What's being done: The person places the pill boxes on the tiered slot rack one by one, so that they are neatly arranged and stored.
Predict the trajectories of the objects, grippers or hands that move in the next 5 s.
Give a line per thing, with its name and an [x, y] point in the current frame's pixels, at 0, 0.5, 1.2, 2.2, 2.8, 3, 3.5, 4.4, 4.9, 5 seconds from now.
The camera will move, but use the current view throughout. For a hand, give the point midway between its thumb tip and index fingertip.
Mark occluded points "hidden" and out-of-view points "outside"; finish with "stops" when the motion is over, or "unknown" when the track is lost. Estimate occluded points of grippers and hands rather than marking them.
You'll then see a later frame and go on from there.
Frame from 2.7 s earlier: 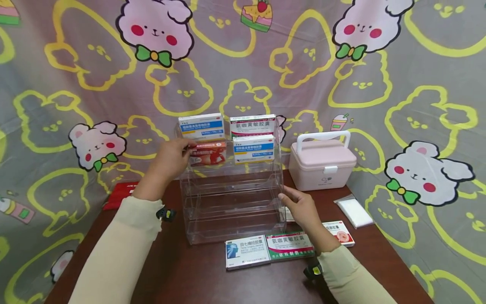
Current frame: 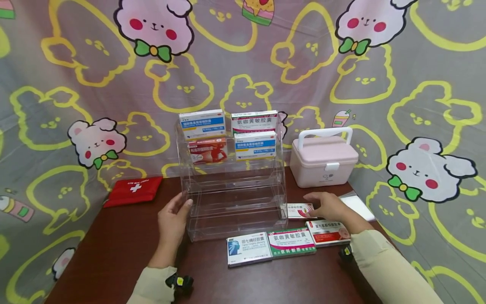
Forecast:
small white medicine box with red swirl: [298, 210] [299, 209] [301, 205] [297, 171] [231, 170] [222, 171] [207, 180] stops
white and red medicine box: [330, 232] [330, 232] [330, 232] [330, 232] [330, 232] [330, 232] [330, 232] [330, 232] [330, 232] [342, 239]
right hand: [305, 206] [305, 208] [312, 200] [317, 174] [245, 165] [235, 167] [220, 172] [286, 185] [332, 220] [334, 223]

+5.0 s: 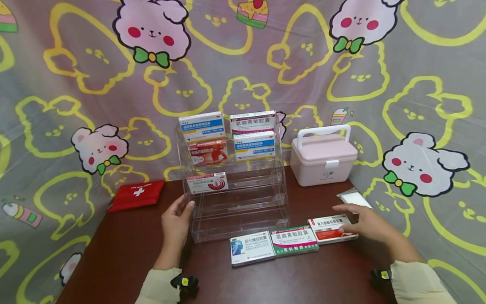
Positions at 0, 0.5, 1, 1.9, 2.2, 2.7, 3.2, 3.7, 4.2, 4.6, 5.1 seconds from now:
white and red medicine box: [333, 229] [332, 227] [325, 212] [312, 180] [286, 160] [255, 163] [255, 171] stops
right hand: [335, 219] [337, 225] [333, 209] [333, 181] [309, 161] [273, 157] [270, 161] [269, 164] [283, 188] [306, 223] [307, 238]

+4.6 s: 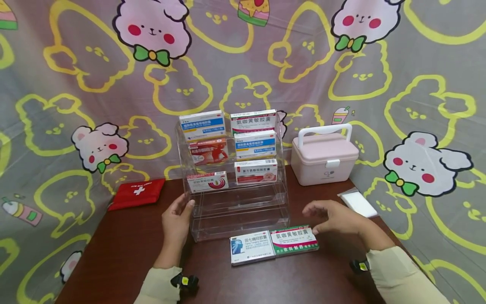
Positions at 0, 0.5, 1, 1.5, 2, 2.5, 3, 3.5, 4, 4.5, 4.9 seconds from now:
white, green and magenta medicine box: [294, 240] [294, 240] [294, 242] [297, 245] [284, 223] [250, 194] [227, 195] [216, 200] stops
right hand: [307, 223] [308, 238] [308, 240] [310, 236] [301, 213] [270, 188] [242, 188] [230, 192] [227, 195] [242, 208] [267, 236]

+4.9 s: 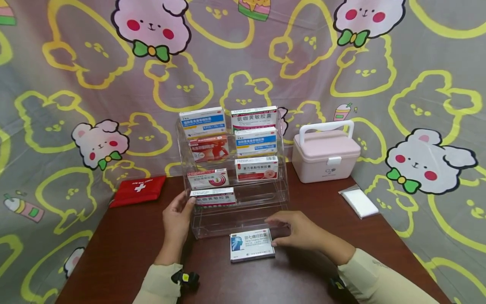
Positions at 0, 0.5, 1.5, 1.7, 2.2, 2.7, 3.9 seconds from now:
white medicine box with blue head picture: [252, 245] [252, 245] [255, 250] [256, 251] [258, 243] [256, 248] [259, 188]
right hand: [268, 233] [268, 244] [267, 249] [267, 251] [270, 242] [269, 238] [274, 180]

